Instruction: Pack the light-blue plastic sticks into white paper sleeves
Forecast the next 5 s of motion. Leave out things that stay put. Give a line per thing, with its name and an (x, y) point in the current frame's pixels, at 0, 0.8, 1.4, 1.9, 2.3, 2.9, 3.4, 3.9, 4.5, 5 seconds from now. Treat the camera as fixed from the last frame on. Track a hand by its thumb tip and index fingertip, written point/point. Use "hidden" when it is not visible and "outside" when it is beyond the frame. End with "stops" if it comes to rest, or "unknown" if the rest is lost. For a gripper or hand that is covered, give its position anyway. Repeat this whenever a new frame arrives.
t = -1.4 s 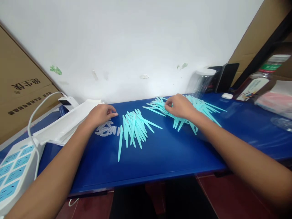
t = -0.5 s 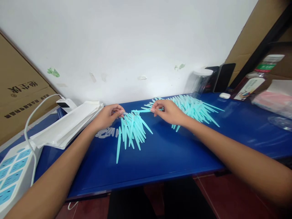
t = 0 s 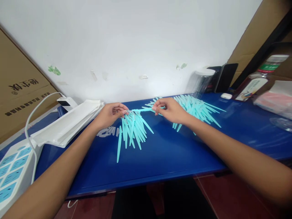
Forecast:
light-blue plastic stick: (146, 124) (146, 124) (151, 109) (147, 108) (144, 105) (144, 109) (154, 110) hidden hidden hidden
small clear plastic cap: hidden (115, 113) (119, 111) (125, 109) (128, 110) (132, 113) hidden hidden hidden hidden
light-blue plastic stick: hidden hidden hidden hidden hidden hidden hidden (145, 124) (143, 111) (143, 109)
small clear plastic cap: hidden hidden hidden hidden hidden hidden (118, 131) (123, 129) (125, 112) (126, 112)
left hand: (129, 111)/(128, 111) (117, 114)/(114, 112) (124, 112)/(121, 110) (129, 112)/(126, 105) (129, 111)/(129, 110) (133, 111)/(133, 108) (113, 133)/(115, 126) (125, 133)/(123, 132) (124, 116)/(123, 115) (124, 117)/(124, 115)
right hand: (152, 108)/(155, 111) (158, 106)/(162, 107) (157, 114)/(157, 114) (153, 108)/(155, 110) (152, 104)/(154, 104) (150, 107)/(150, 106) (153, 111)/(156, 113) (149, 126)/(152, 127) (152, 111)/(153, 114) (153, 109)/(154, 113)

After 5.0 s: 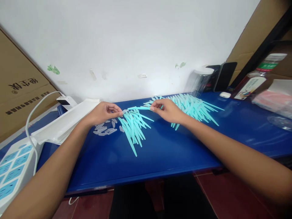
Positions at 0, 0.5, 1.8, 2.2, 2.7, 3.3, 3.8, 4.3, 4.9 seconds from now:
light-blue plastic stick: (141, 108) (142, 107) (153, 97) (153, 98) (151, 99) (147, 101) (147, 101) (146, 101) (145, 106)
small clear plastic cap: (125, 111) (125, 108) (169, 146) (170, 148) (171, 154) (126, 103) (129, 104) (130, 105) (133, 108)
left hand: (123, 116)/(123, 114) (124, 112)/(122, 111) (132, 109)/(131, 108) (172, 149)/(170, 148) (173, 157)/(171, 155) (127, 103)/(125, 105) (129, 104)/(128, 106) (130, 105)/(129, 106) (133, 109)/(132, 110)
right hand: (151, 109)/(152, 112) (151, 108)/(153, 112) (157, 100)/(157, 102) (157, 100)/(156, 103) (156, 101)/(155, 104) (155, 100)/(156, 104) (155, 100)/(156, 104) (154, 99)/(156, 103) (151, 104)/(153, 108)

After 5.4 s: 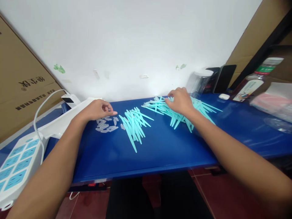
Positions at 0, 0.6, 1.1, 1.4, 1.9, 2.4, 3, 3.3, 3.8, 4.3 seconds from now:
light-blue plastic stick: (146, 116) (147, 112) (148, 109) (150, 106) (143, 109) (145, 105) (145, 107) hidden hidden hidden
small clear plastic cap: (122, 127) (125, 128) (128, 132) (127, 132) (127, 107) (130, 109) (134, 110) hidden hidden hidden
small clear plastic cap: hidden hidden hidden hidden hidden hidden hidden hidden (118, 127) (122, 104)
left hand: (116, 116)/(111, 115) (124, 130)/(123, 127) (126, 134)/(128, 130) (126, 135)/(125, 132) (128, 111)/(125, 110) (131, 112)/(128, 111) (135, 113)/(133, 111) (123, 112)/(119, 111) (118, 131)/(115, 129) (126, 107)/(125, 103)
right hand: (166, 99)/(168, 98) (154, 112)/(156, 114) (154, 110)/(157, 113) (154, 107)/(157, 109) (149, 106)/(151, 109) (154, 96)/(154, 103) (150, 100)/(149, 107) (163, 91)/(166, 98) (144, 120)/(149, 119) (146, 119)/(151, 119)

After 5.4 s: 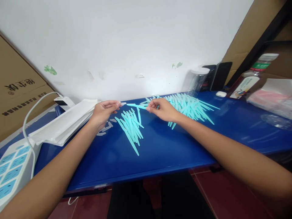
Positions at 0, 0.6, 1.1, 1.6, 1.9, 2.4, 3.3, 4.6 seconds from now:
small clear plastic cap: (123, 104) (123, 104) (128, 108) hidden hidden hidden hidden hidden
light-blue plastic stick: hidden hidden hidden hidden (137, 121) (140, 103) (135, 107) hidden
small clear plastic cap: hidden hidden hidden hidden (113, 121) (115, 104) (119, 103) hidden
left hand: (122, 104)/(120, 103) (122, 104)/(120, 103) (128, 109)/(125, 108) (115, 119)/(112, 116) (117, 123)/(113, 121) (119, 107)/(119, 102) (119, 103)/(117, 102) (110, 129)/(109, 126)
right hand: (147, 109)/(149, 111) (146, 109)/(149, 111) (144, 112)/(147, 115) (161, 101)/(162, 103) (139, 124)/(144, 123) (149, 109)/(150, 110) (146, 113)/(148, 114) (141, 121)/(139, 122)

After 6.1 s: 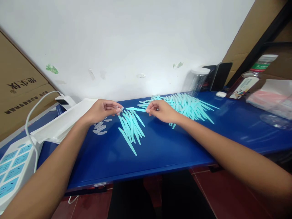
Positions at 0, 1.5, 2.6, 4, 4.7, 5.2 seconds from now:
light-blue plastic stick: (139, 109) (150, 104) hidden hidden hidden hidden
light-blue plastic stick: hidden hidden hidden hidden (144, 118) (144, 108)
light-blue plastic stick: hidden hidden hidden hidden (146, 122) (144, 105)
small clear plastic cap: hidden hidden hidden hidden (117, 108) (123, 111)
left hand: (123, 111)/(123, 108) (127, 106)/(125, 105) (126, 105)/(125, 106) (109, 123)/(107, 119) (120, 112)/(117, 111) (124, 111)/(125, 110)
right hand: (146, 112)/(149, 113) (153, 103)/(155, 105) (151, 112)/(152, 113) (156, 102)/(158, 104) (146, 121)/(150, 123) (147, 112)/(152, 114)

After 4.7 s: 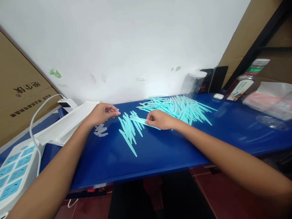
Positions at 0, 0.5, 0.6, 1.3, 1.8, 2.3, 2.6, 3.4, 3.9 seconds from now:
light-blue plastic stick: (143, 120) (143, 110) (143, 111) (140, 111) (139, 112) (147, 106) (149, 108) (144, 111) (144, 109)
light-blue plastic stick: (146, 123) (144, 107) (143, 107) (147, 110) (145, 112) (150, 110) (151, 111) (142, 116) (141, 115)
small clear plastic cap: (117, 111) (123, 113) (124, 114) (128, 113) (128, 113) (138, 106) (139, 108) (133, 112) (134, 111)
small clear plastic cap: hidden hidden hidden hidden hidden hidden (104, 126) (123, 112) (126, 112)
left hand: (121, 114)/(118, 113) (125, 114)/(126, 112) (126, 115)/(127, 112) (129, 115)/(127, 116) (131, 116)/(129, 118) (119, 117)/(116, 115) (105, 131)/(106, 127) (124, 114)/(126, 110) (126, 113)/(126, 113)
right hand: (146, 123)/(150, 125) (147, 114)/(152, 116) (146, 113)/(151, 116) (146, 113)/(150, 116) (144, 114)/(147, 117) (148, 105)/(151, 109) (148, 105)/(152, 109) (146, 111)/(148, 115) (146, 109)/(149, 113)

